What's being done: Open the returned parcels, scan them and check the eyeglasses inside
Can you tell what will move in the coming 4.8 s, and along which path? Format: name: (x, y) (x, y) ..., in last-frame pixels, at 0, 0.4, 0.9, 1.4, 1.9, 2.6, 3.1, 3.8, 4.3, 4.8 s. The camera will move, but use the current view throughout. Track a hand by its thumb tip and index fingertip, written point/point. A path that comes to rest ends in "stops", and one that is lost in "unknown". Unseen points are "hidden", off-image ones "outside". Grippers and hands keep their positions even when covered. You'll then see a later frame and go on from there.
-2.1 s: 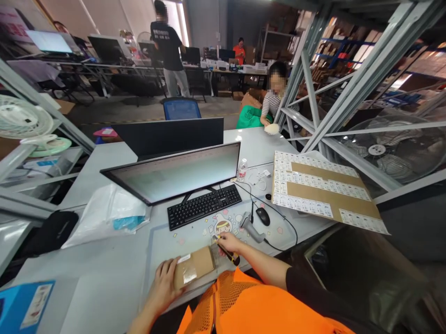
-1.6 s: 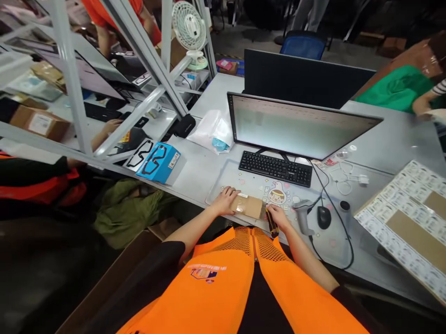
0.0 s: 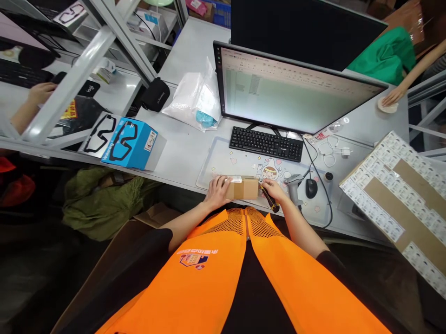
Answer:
small brown cardboard parcel: (242, 188) (240, 192) (240, 186) (240, 185) (241, 181) (241, 181) (240, 181) (232, 183) (241, 182) (241, 183)
left hand: (232, 198)/(232, 178) (226, 206)/(231, 188) (227, 196)/(229, 174) (232, 180)/(230, 167) (228, 193)/(234, 169) (229, 193)/(234, 169) (229, 193)/(233, 168) (228, 196)/(232, 170) (234, 199)/(229, 172) (230, 198)/(230, 169)

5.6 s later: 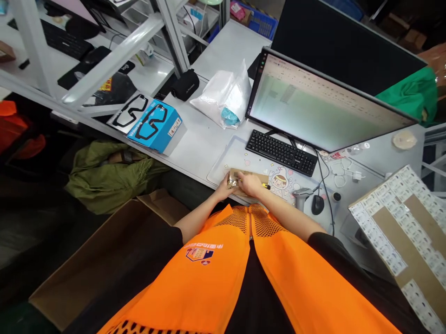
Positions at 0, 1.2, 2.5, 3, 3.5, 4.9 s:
small brown cardboard parcel: (248, 184) (252, 185) (247, 181) (250, 177) (249, 180) (305, 225)
black and yellow utility knife: (261, 185) (281, 185) (283, 197) stops
left hand: (239, 187)/(230, 170) (241, 181)/(244, 174) (244, 163)/(237, 165) (241, 184)/(248, 188) (221, 181)/(233, 181) (276, 200)/(270, 200)
right hand: (241, 181)/(240, 180) (280, 188)/(280, 186) (254, 203)/(251, 202) (260, 193)/(249, 193) (277, 187)/(267, 181) (344, 240)/(326, 223)

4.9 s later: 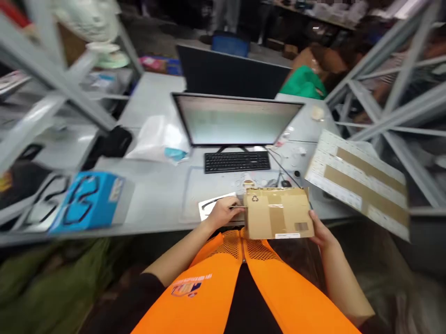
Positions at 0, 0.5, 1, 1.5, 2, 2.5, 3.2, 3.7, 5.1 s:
small brown cardboard parcel: (278, 213) outside hidden hidden hidden hidden hidden hidden hidden
gray barcode scanner: (274, 183) (274, 183) (274, 183) (269, 187) (270, 187) (270, 187) (266, 187) (264, 189) (268, 192)
white eyeglasses box: (215, 207) (225, 207) (225, 202) (222, 204) (227, 202) (227, 199) (230, 200) (206, 196) (166, 201)
left hand: (242, 207)/(239, 210) (236, 198)/(233, 192) (222, 210)/(215, 191) (217, 213)/(212, 194) (224, 217)/(215, 198) (227, 213)/(216, 193) (226, 212)/(219, 193) (202, 208)/(194, 194) (173, 212)/(155, 213)

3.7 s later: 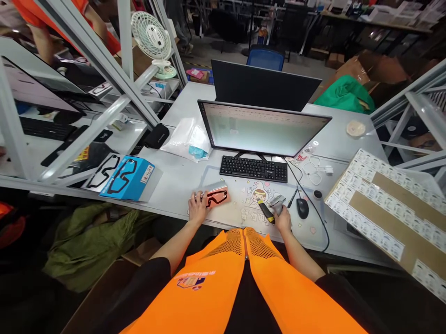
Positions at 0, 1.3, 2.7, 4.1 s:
white eyeglasses box: (216, 196) (183, 191) (165, 182) (145, 327)
blue eyeglasses box: (128, 177) (128, 177) (142, 173) outside
gray eyeglasses box: (103, 173) (103, 173) hidden outside
left hand: (210, 206)/(206, 191) (185, 203)/(171, 200) unknown
right hand: (276, 212)/(282, 205) (254, 206)/(254, 202) (147, 183)/(173, 183) outside/(143, 313)

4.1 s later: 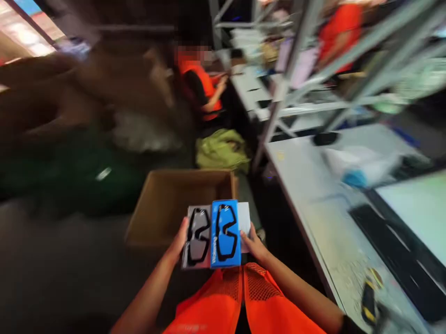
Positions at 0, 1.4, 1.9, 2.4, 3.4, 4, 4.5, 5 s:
white eyeglasses box: (243, 225) (184, 218) (182, 218) (178, 220) (179, 220) (181, 224) (177, 224) (177, 225)
blue eyeglasses box: (226, 233) (173, 215) (184, 218) (196, 221) (196, 226) stops
gray eyeglasses box: (198, 236) (161, 212) (159, 216) (183, 216) stops
left hand: (193, 216)/(206, 222) (160, 208)/(166, 213) (160, 214)/(159, 218) (191, 220)/(189, 220) (186, 222)/(180, 217) (179, 225)/(178, 218) (179, 218)/(176, 212) (164, 225)/(160, 221)
right hand: (240, 229)/(244, 217) (179, 220)/(184, 220) unknown

